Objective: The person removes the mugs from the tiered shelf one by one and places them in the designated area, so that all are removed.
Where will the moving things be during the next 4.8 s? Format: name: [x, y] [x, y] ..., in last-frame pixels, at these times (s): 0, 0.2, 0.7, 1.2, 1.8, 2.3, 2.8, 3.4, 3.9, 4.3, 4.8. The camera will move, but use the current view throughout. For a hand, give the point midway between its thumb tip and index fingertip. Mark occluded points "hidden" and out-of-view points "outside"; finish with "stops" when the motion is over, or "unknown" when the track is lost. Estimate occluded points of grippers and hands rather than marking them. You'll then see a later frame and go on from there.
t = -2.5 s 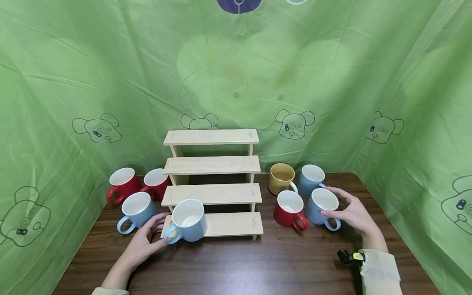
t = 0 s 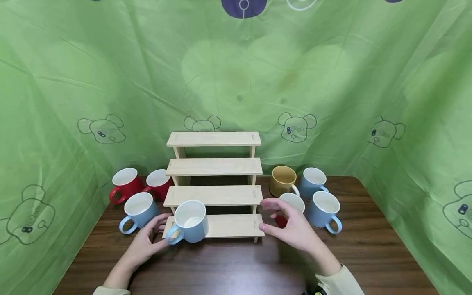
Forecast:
left hand: [168, 229] [168, 228] [169, 228] [169, 228] [168, 228] [168, 228] [169, 228] [167, 228] [162, 220] [168, 210] [185, 214]
right hand: [260, 215] [260, 220] [255, 226] [253, 226] [256, 227] stops

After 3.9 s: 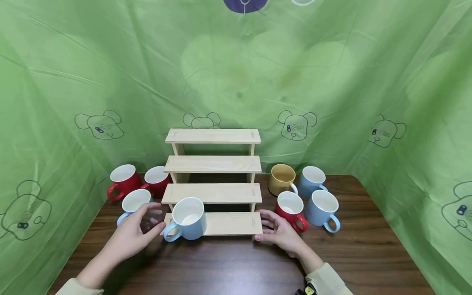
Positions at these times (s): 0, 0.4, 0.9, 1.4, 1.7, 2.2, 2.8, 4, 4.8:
light blue mug: [189, 219] [189, 219] [189, 219] [189, 218] [189, 219] [189, 219] [188, 220] [159, 198] [121, 186]
left hand: [160, 217] [166, 208] [183, 212] [186, 214] [187, 214] [189, 215] [189, 215] [156, 193] [114, 180]

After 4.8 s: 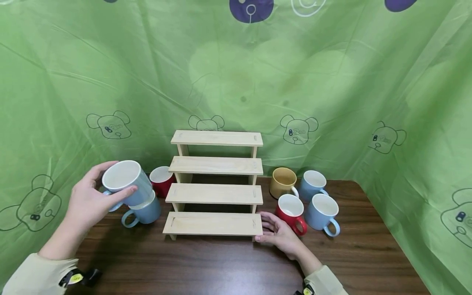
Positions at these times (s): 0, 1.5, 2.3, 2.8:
light blue mug: [128, 184] [102, 194] [108, 205] [110, 206]
left hand: [121, 177] [95, 187] [100, 199] [104, 200]

